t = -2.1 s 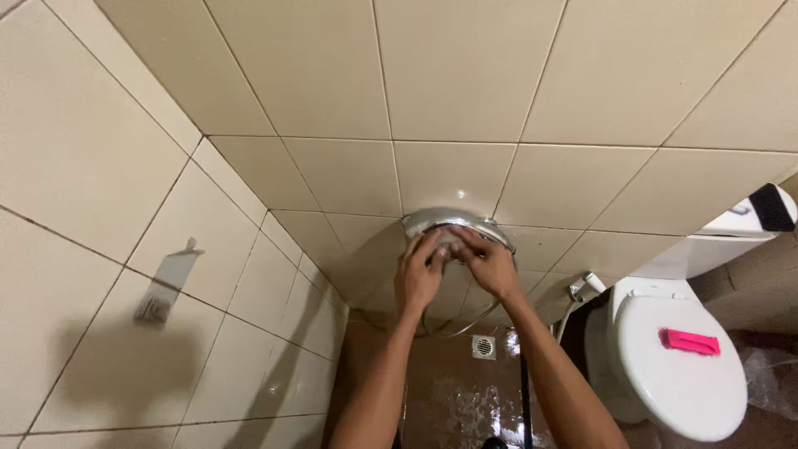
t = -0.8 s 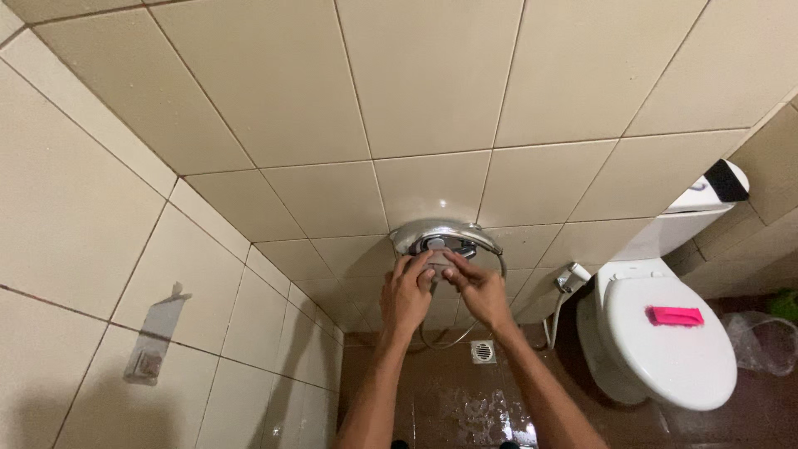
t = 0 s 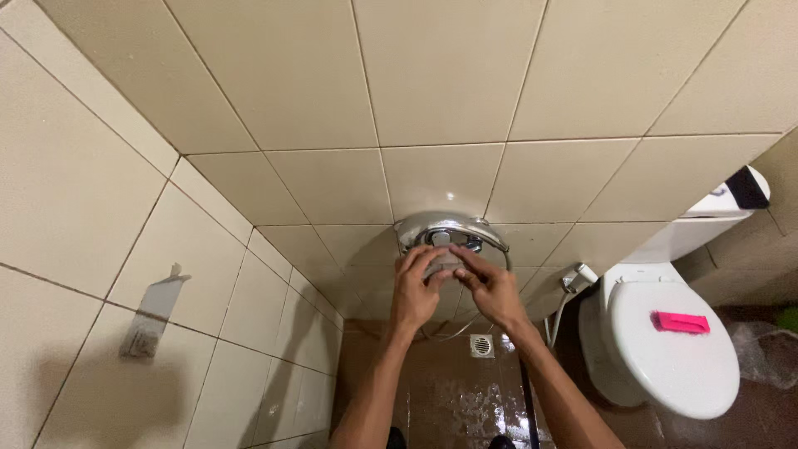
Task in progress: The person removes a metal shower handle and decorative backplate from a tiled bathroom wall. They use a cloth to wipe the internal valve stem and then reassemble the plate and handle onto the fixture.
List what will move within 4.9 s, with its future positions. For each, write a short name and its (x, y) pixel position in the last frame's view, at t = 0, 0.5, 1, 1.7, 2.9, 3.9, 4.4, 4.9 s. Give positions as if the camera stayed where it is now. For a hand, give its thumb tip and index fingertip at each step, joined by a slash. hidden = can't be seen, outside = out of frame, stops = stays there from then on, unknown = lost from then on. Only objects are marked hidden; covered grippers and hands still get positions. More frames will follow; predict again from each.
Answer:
pink-grey scrubbing sponge: (444, 262) (431, 217) (452, 218) (486, 229) (411, 237) (484, 231) (444, 222) (448, 247)
left hand: (447, 273)/(443, 251) (431, 236)/(431, 218) (449, 237)/(454, 219) (491, 246)/(496, 235) (396, 266)/(393, 248) (488, 243)/(488, 223) (439, 238)/(445, 217) (436, 251)/(438, 236)
right hand: (457, 272)/(452, 248) (447, 231)/(444, 215) (464, 235)/(463, 210) (499, 250)/(503, 227) (419, 250)/(398, 233) (499, 249)/(498, 224) (461, 235)/(453, 205) (450, 257)/(452, 233)

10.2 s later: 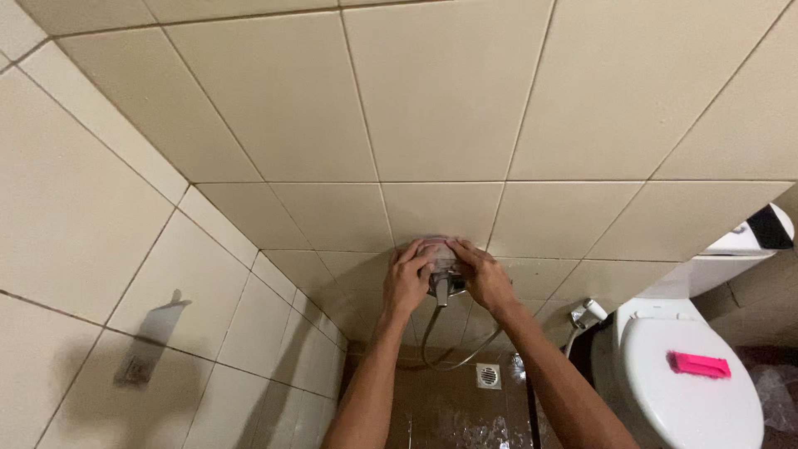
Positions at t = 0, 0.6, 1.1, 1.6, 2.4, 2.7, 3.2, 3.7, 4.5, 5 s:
pink-grey scrubbing sponge: (440, 252) (481, 258) (444, 252) (415, 261) (443, 272) (442, 280) (444, 277) (445, 287) (442, 279) (446, 289)
left hand: (431, 267)/(435, 248) (487, 274)/(495, 257) (434, 263)/(444, 247) (411, 276)/(407, 258) (433, 279)/(435, 262) (436, 292)/(431, 274) (435, 285)/(434, 266) (437, 298)/(436, 277) (432, 287)/(430, 267) (436, 301)/(432, 280)
right hand: (458, 266)/(449, 239) (498, 283)/(504, 256) (457, 261)/(458, 237) (422, 268)/(421, 245) (452, 276)/(459, 256) (444, 283)/(453, 264) (448, 281)/(453, 260) (452, 296)/(459, 272) (449, 286)/(455, 264) (451, 301)/(453, 272)

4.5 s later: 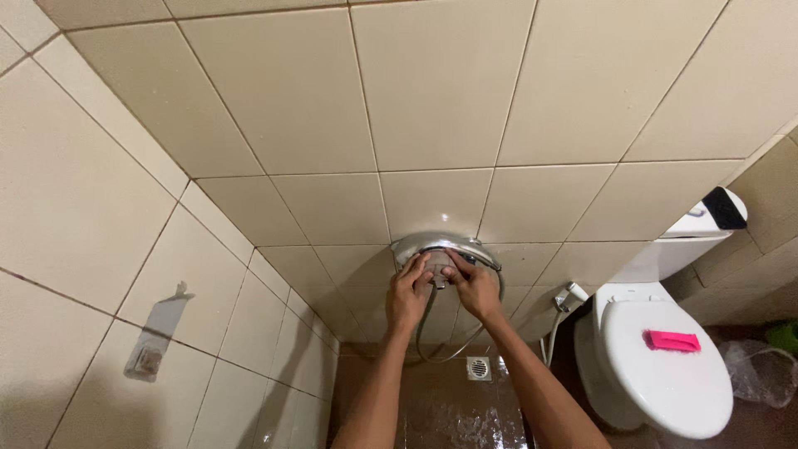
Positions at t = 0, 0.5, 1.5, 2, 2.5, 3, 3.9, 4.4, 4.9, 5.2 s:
pink-grey scrubbing sponge: (439, 263) (443, 272) (440, 261) (442, 266) (441, 264) (439, 258) (440, 257) (440, 260) (435, 273) (421, 244)
left hand: (430, 270)/(427, 252) (434, 284)/(429, 264) (432, 269)/(426, 252) (433, 276)/(429, 258) (432, 271)/(429, 255) (429, 266)/(426, 251) (428, 263)/(425, 249) (425, 266)/(423, 251) (422, 291)/(423, 269) (415, 257)/(410, 237)
right hand: (445, 271)/(450, 250) (448, 284)/(449, 257) (447, 270)/(450, 247) (451, 275)/(454, 251) (449, 273)/(453, 251) (446, 264)/(450, 242) (446, 265)/(450, 240) (449, 267)/(450, 244) (458, 282)/(447, 259) (455, 249)/(433, 226)

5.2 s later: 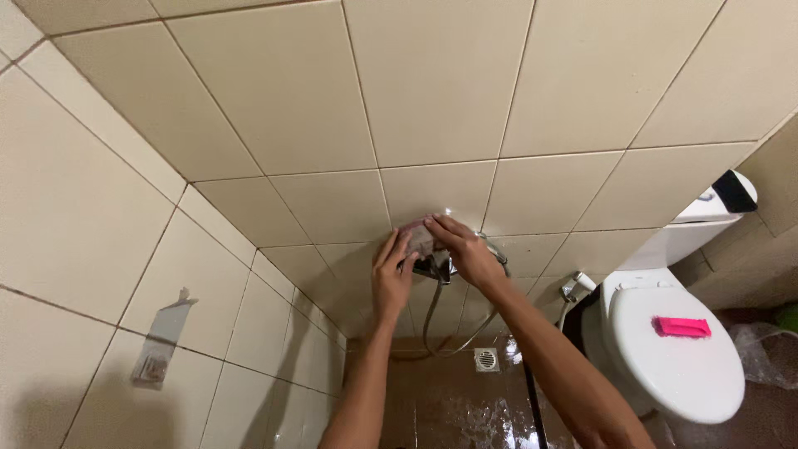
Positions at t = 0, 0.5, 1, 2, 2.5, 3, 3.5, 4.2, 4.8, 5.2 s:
pink-grey scrubbing sponge: (419, 239) (449, 234) (476, 233) (416, 268) (442, 292) (451, 274) (444, 285) (437, 278) (426, 288) (447, 271)
left hand: (414, 253)/(408, 233) (443, 243)/(442, 237) (474, 245)/(478, 227) (405, 290)/(401, 275) (429, 314)/(423, 292) (448, 296)/(441, 283) (443, 306)/(435, 288) (417, 291)/(422, 277) (413, 302)/(412, 290) (441, 299)/(436, 285)
right hand: (454, 242)/(430, 221) (466, 244)/(462, 221) (493, 251)/(497, 229) (427, 272)/(414, 254) (453, 308)/(455, 278) (470, 275)/(453, 250) (469, 287)/(452, 259) (452, 289)/(456, 270) (448, 292)/(445, 277) (460, 278)/(453, 247)

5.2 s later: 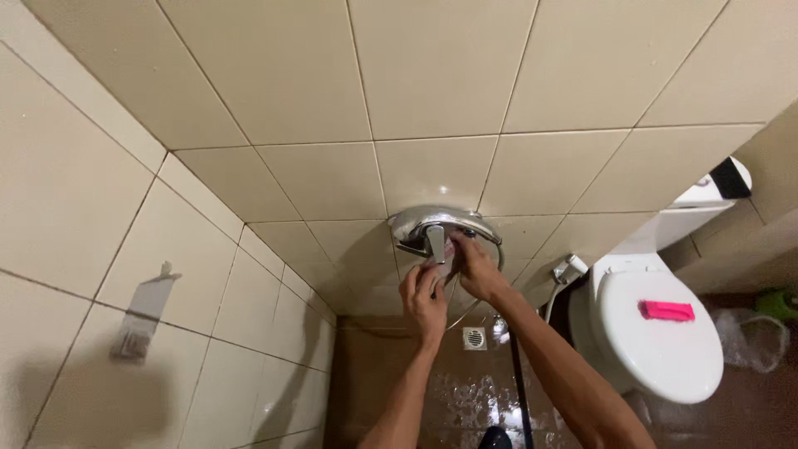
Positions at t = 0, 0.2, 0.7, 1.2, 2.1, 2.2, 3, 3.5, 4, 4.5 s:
pink-grey scrubbing sponge: (446, 257) (450, 261) (440, 280) (474, 293) (439, 245) stops
left hand: (440, 284)/(435, 270) (445, 284)/(440, 269) (434, 302)/(431, 284) (455, 308)/(458, 293) (444, 254)/(435, 227) (444, 260)/(438, 236) (438, 261)/(433, 239) (435, 260)/(430, 238) (432, 256)/(431, 232) (438, 261)/(432, 239)
right hand: (459, 263)/(453, 232) (446, 280)/(452, 234) (453, 290)/(451, 260) (479, 308)/(491, 274) (448, 255)/(451, 229) (451, 261)/(452, 233) stops

